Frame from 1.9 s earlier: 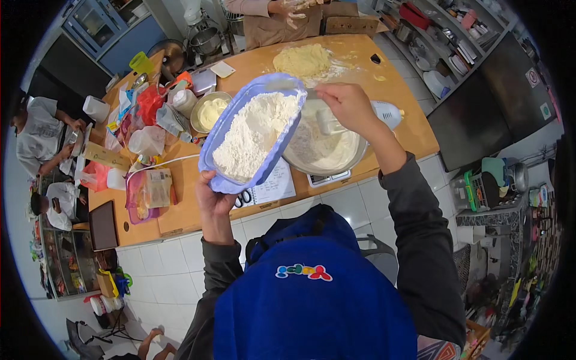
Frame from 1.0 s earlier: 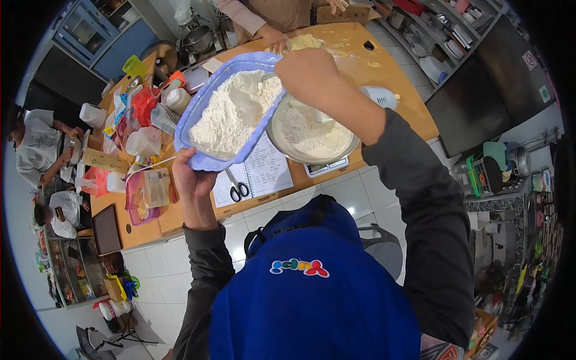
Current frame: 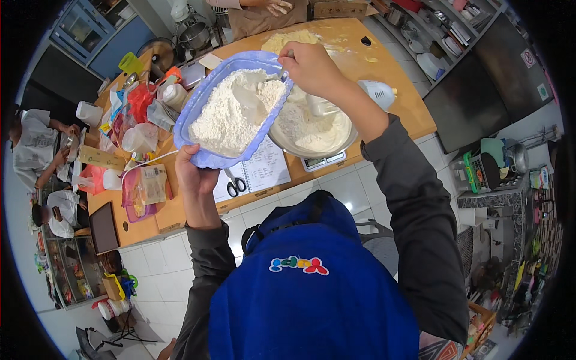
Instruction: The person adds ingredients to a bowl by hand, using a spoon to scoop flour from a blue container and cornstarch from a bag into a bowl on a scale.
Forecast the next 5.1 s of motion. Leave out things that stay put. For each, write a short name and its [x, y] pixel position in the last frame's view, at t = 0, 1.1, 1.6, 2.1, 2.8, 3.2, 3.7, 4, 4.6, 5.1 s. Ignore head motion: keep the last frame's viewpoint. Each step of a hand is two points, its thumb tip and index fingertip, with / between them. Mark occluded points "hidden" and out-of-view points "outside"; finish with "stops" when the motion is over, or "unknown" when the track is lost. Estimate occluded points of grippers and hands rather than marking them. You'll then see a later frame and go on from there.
blue plastic flour container: [233, 110] [232, 111] [233, 111] [231, 114] [223, 120] [225, 121] [228, 122] [231, 122] [237, 122] [244, 122]
metal spoon: [283, 76] [284, 85] [283, 85] [292, 80] [319, 87] [322, 97] [317, 79] [304, 65] [287, 99] [300, 94]
left hand: [195, 146]/[202, 124] [193, 145]/[202, 123] [194, 146]/[203, 125] [194, 148]/[202, 128] [192, 156]/[199, 137] unknown
right hand: [283, 60]/[284, 59] [294, 65]/[295, 66] [300, 62]/[302, 62] [317, 60]/[318, 61] [343, 71]/[343, 72] [337, 84]/[335, 85] [333, 75]/[332, 70] [322, 61]/[319, 57] [292, 86]/[293, 86] [319, 79]/[319, 80]

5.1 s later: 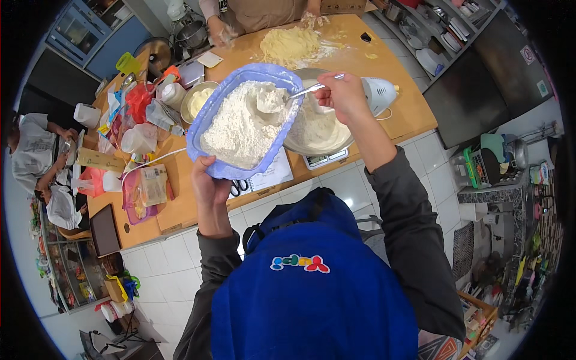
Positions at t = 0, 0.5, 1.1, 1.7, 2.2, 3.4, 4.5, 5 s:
blue plastic flour container: [245, 121] [232, 120] [231, 119] [238, 119] [240, 120] [239, 122] [233, 122] [233, 122]
metal spoon: [301, 93] [326, 89] [324, 85] [304, 71] [297, 72] [316, 85] [340, 93] [345, 90]
right hand: [321, 78]/[321, 79] [350, 77]/[350, 77] [340, 81]/[339, 79] [323, 63]/[323, 62] [316, 66]/[313, 65] [341, 71]/[340, 71] [358, 87]/[357, 87] [367, 85]/[366, 85]

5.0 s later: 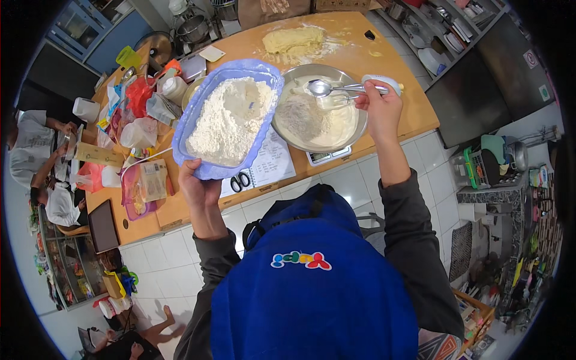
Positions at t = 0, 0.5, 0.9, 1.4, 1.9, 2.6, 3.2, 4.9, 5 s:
metal spoon: [346, 87] [330, 89] [340, 69] [280, 91] [312, 80] [332, 78] [277, 97] [309, 83] [307, 84]
right hand: [368, 83]/[367, 83] [348, 93]/[346, 87] [370, 68]/[367, 66] [288, 79]/[290, 74] [335, 65]/[335, 65] [354, 78]/[353, 72] [285, 83]/[286, 79] [333, 74]/[331, 73] [330, 74]/[329, 73]

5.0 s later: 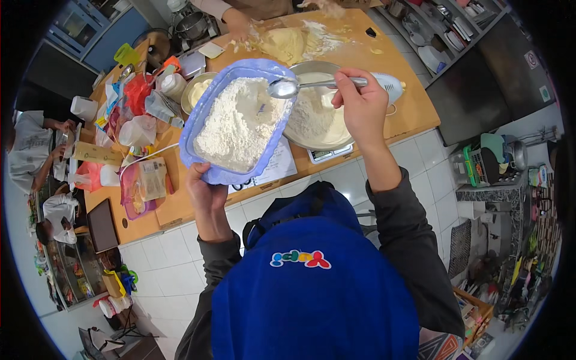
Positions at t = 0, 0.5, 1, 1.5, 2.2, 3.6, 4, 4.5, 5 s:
blue plastic flour container: [239, 121] [218, 129] [189, 175] [185, 187] [180, 182] [173, 174] stops
metal spoon: [316, 85] [245, 109] [204, 165] [196, 162] [270, 97] [202, 180] stops
left hand: [205, 164]/[207, 139] [194, 185]/[194, 158] [186, 231]/[183, 205] [188, 237]/[184, 214] [185, 216]/[181, 205] [181, 207]/[166, 205] [263, 169]/[250, 155] [261, 161]/[251, 142] [264, 166]/[255, 156]
right hand: [340, 76]/[338, 74] [270, 134]/[261, 124] [227, 182]/[217, 174] [223, 169]/[216, 158] [304, 95]/[294, 92] [222, 196]/[214, 185] [308, 177]/[310, 174] [330, 170]/[333, 167] [300, 169]/[300, 165]

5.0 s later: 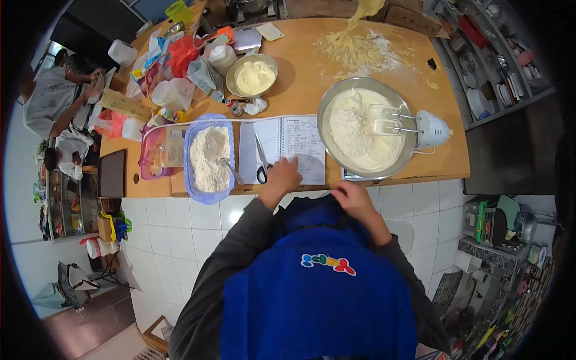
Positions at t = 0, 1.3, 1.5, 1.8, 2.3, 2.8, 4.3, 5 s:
metal spoon: [231, 169] hidden hidden [238, 161] [350, 157] [357, 157] [261, 177] [257, 172]
small steel bowl of pale yellow powder: [253, 76] [252, 79] [255, 69] [238, 69] [229, 131] [287, 155] [238, 169] [235, 166]
left hand: [300, 175]/[294, 163] [256, 93]/[255, 87] [258, 89]/[256, 82] [236, 101]/[243, 92] [221, 171]/[233, 154] [268, 193]/[266, 165] [233, 207]/[234, 188] [230, 203]/[231, 184]
right hand: [335, 192]/[335, 187] [250, 188]/[249, 183] [250, 187]/[249, 181] [258, 173]/[253, 167] [384, 168]/[376, 162] [379, 169]/[371, 160] [366, 191]/[369, 177] [373, 188]/[375, 177]

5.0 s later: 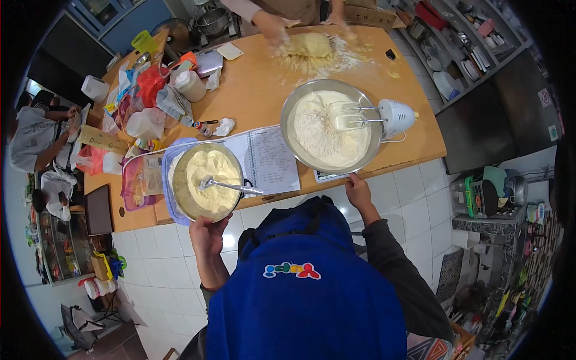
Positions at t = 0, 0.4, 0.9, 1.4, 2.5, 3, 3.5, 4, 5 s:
metal spoon: [230, 186] [223, 189] [224, 189] [223, 195] [232, 191] [245, 197] [268, 175] [286, 190] [285, 189]
small steel bowl of pale yellow powder: [207, 183] [201, 186] [201, 187] [201, 192] [209, 188] [240, 189] [247, 190] [254, 188] [260, 189]
left hand: [209, 218]/[208, 201] [205, 221]/[205, 205] [206, 223]/[204, 206] [204, 227]/[204, 211] [213, 223]/[209, 206] [236, 228]/[226, 206] [242, 229]/[231, 205] [247, 227]/[236, 202] [249, 228]/[238, 202]
right hand: [348, 183]/[348, 172] [346, 185]/[348, 174] [348, 186]/[350, 172] [349, 185]/[352, 169] [298, 205]/[298, 185] [264, 215]/[261, 206] [293, 200]/[293, 195] [304, 191]/[301, 190] [301, 187]/[297, 180]

